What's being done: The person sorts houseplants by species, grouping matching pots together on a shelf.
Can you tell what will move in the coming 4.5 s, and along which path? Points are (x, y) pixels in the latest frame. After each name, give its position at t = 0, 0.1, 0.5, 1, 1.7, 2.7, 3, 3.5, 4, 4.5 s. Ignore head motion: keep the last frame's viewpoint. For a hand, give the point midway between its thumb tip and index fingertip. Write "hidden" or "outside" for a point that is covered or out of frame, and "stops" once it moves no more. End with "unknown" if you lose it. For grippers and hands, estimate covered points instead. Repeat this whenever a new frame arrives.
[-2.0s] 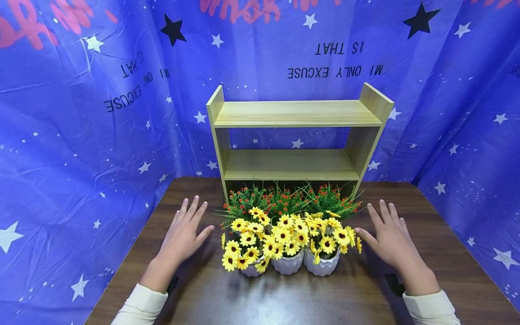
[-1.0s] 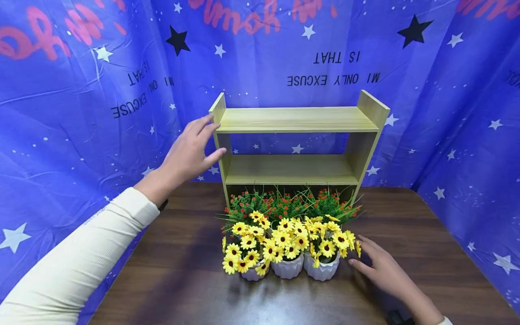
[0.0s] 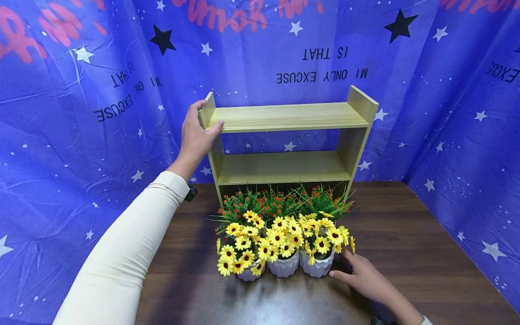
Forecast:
yellow daisies in white ribbed pot: (319, 249) (319, 249) (319, 248) (319, 246) (336, 230) (353, 115) (352, 103) (344, 91) (336, 86) (334, 85)
right hand: (335, 260) (334, 260) (322, 259) (318, 257) (338, 237) (356, 129) (355, 114) (347, 104) (341, 100) (338, 97)

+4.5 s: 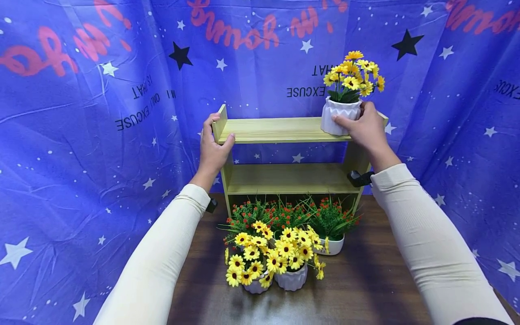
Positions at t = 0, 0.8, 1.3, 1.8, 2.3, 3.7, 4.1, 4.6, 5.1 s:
yellow daisies in white ribbed pot: (292, 261) (292, 261) (292, 261) (292, 261) (292, 261) (292, 257) (292, 258) (294, 255) (309, 234)
right hand: (348, 110) (359, 170) (336, 229) (297, 285) (303, 277) (293, 269) (292, 267) (294, 265) (309, 247)

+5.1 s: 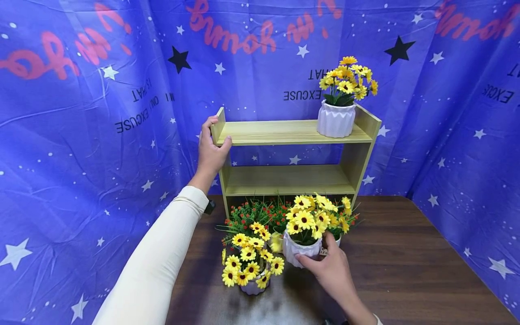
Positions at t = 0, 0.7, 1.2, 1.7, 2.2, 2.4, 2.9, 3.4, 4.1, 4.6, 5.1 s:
yellow daisies in white ribbed pot: (306, 234) (310, 180) (312, 143) (311, 117) (299, 107) (295, 104) (290, 101) stops
right hand: (306, 246) (309, 194) (311, 160) (311, 131) (299, 124) (296, 121) (295, 114) (300, 127) (301, 226) (291, 251) (280, 264)

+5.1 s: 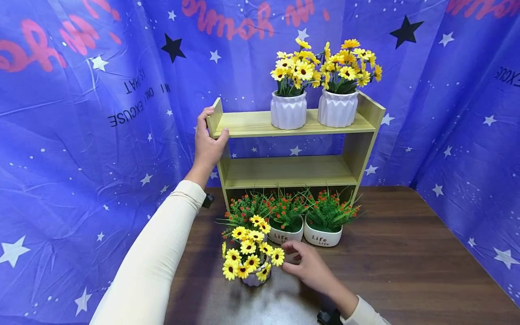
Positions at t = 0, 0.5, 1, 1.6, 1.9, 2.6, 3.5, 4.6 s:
yellow daisies in white ribbed pot: (252, 258) (252, 258) (252, 258) (251, 258) (250, 259) (248, 263) (268, 219) (262, 119)
right hand: (280, 258) (267, 271) (263, 270) (260, 265) (261, 266) (256, 267) (276, 227) (265, 128)

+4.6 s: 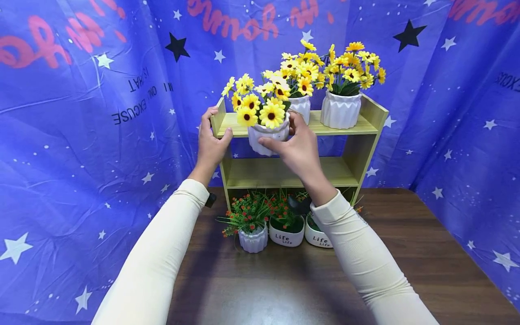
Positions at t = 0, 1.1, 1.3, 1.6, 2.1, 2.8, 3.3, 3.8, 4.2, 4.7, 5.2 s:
yellow daisies in white ribbed pot: (266, 119) (249, 97) stops
red-flowered plant in white Life pot: (321, 228) (321, 228) (321, 228) (321, 228) (321, 228) (321, 228) (321, 228) (327, 220) (327, 221) (339, 219) (346, 195)
right hand: (270, 129) (252, 109) (252, 107) (259, 111) (306, 164) (328, 234) (345, 233) (335, 231) (335, 229) (349, 227) (356, 205)

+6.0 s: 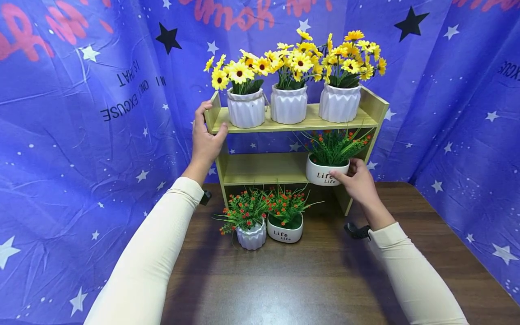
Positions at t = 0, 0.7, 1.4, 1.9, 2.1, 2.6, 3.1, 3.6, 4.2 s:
red-flowered plant in white Life pot: (286, 218) (286, 218) (286, 218) (286, 218) (286, 218) (286, 219) (285, 217) (287, 215) (293, 196)
right hand: (341, 165) (336, 155) (339, 186) (314, 217) (305, 222) (295, 223) (293, 222) (297, 220) (304, 204)

